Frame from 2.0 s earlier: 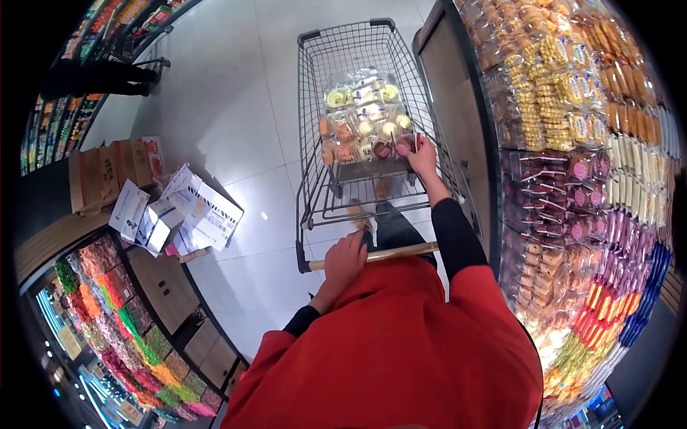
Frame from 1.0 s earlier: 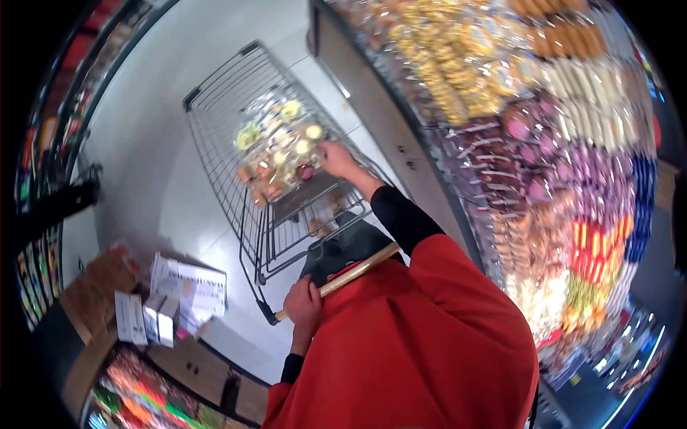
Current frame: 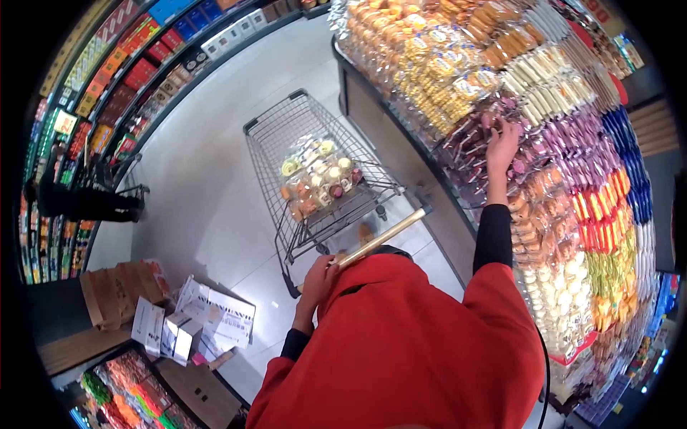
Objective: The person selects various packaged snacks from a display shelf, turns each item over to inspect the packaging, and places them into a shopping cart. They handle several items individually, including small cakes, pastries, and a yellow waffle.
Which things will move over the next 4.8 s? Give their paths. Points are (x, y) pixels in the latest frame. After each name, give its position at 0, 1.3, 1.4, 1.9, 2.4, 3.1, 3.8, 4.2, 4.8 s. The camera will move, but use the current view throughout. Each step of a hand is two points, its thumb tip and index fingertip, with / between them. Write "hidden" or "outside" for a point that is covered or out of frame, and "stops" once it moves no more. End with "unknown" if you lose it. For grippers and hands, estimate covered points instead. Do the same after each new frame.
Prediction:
wire shopping cart: (320, 177) (303, 184) (303, 184) (303, 184) (305, 174) (309, 162) (319, 167) (318, 171) (315, 174)
wrapped brown cake with pink label: (494, 121) (348, 235) (346, 243) (348, 249) (349, 170) (322, 201) (318, 194) stops
wrapped brown cake with pink label: hidden hidden hidden hidden hidden hidden (520, 146) (527, 159) (530, 166)
left hand: (335, 266)/(333, 258) (330, 269)/(322, 235) (337, 268)/(319, 235) (338, 260)/(323, 241) (339, 260)/(333, 255) (340, 261)/(336, 258) (337, 253)/(338, 255) (335, 255)/(335, 255) (327, 258)/(327, 253)
right hand: (495, 130)/(501, 117) (370, 232)/(365, 211) (370, 251)/(362, 233) (351, 258)/(333, 231) (346, 168)/(350, 167) (323, 198)/(332, 185) (492, 123)/(504, 110) (520, 164)/(534, 152) (526, 172)/(535, 161)

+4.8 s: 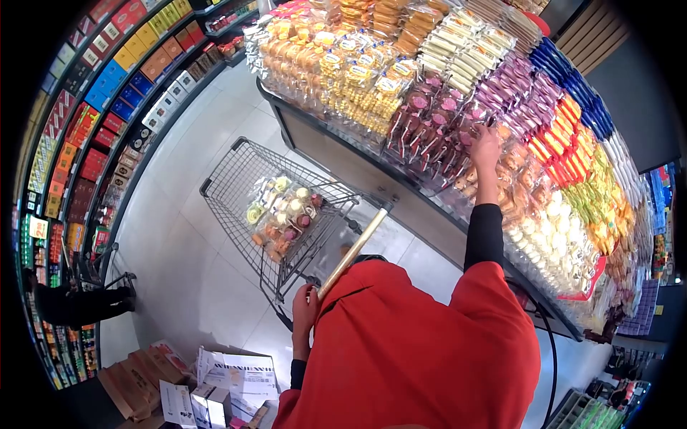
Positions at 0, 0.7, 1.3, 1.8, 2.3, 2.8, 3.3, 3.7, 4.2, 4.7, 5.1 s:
wire shopping cart: (279, 214) (277, 217) (277, 217) (277, 217) (272, 217) (268, 196) (263, 186) (256, 177) (246, 175) (217, 175) (217, 175)
wrapped brown cake with pink label: (472, 133) (339, 213) (319, 284) (294, 291) (301, 201) (302, 204) (281, 182) stops
wrapped yellow waffle: hidden hidden hidden hidden hidden hidden (388, 84) (388, 84) (367, 68) (214, 142) (191, 191)
left hand: (313, 290)/(312, 285) (308, 277)/(306, 261) (307, 305)/(304, 283) (304, 299)/(282, 287) (315, 286)/(304, 280) (309, 282)/(304, 275) (290, 265)/(292, 268) (276, 247)/(278, 250) (270, 241)/(272, 248) (211, 207)/(232, 199) (187, 222)/(208, 211)
right hand: (472, 140)/(477, 126) (355, 203)/(346, 196) (338, 283)/(318, 263) (312, 290)/(287, 272) (301, 203)/(305, 191) (304, 203)/(308, 191) (338, 96)/(337, 100) (365, 84)/(362, 94) (373, 70)/(368, 77) (243, 141)/(245, 154) (221, 187)/(227, 202)

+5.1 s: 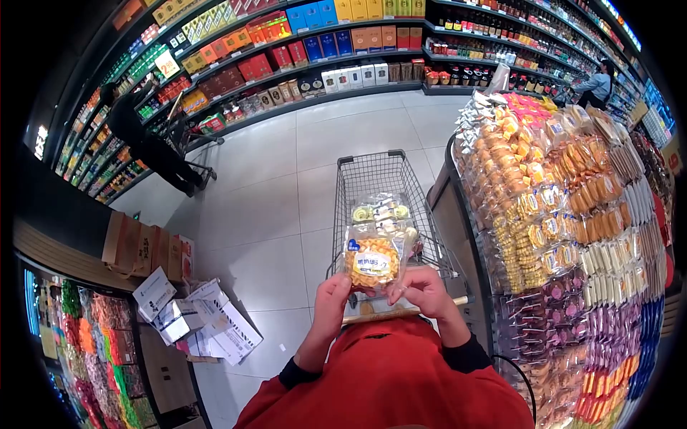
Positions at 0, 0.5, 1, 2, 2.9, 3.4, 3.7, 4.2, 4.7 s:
wire shopping cart: (381, 227) (381, 227) (381, 227) (368, 223) (376, 202) (389, 205) (387, 208) stops
wrapped yellow waffle: (374, 262) (384, 271) (377, 293) (397, 220) (363, 201) stops
wrapped yellow waffle: hidden hidden hidden hidden hidden (535, 232) (535, 232) (533, 235) (535, 212)
left hand: (343, 275)/(367, 278) (362, 292)/(375, 289) (371, 299)/(365, 268) (371, 307)/(367, 302) (368, 307)/(368, 305) (369, 298)/(367, 298) (373, 296)/(368, 295) (371, 296)/(369, 291) (367, 285)/(369, 279)
right hand: (405, 288)/(392, 292) (416, 288)/(391, 271) (393, 289)/(382, 271) (406, 229)/(412, 227) (371, 222)/(377, 218) (488, 206)/(490, 203) (520, 220)/(536, 221) (528, 215)/(528, 215) (541, 214)/(539, 215)

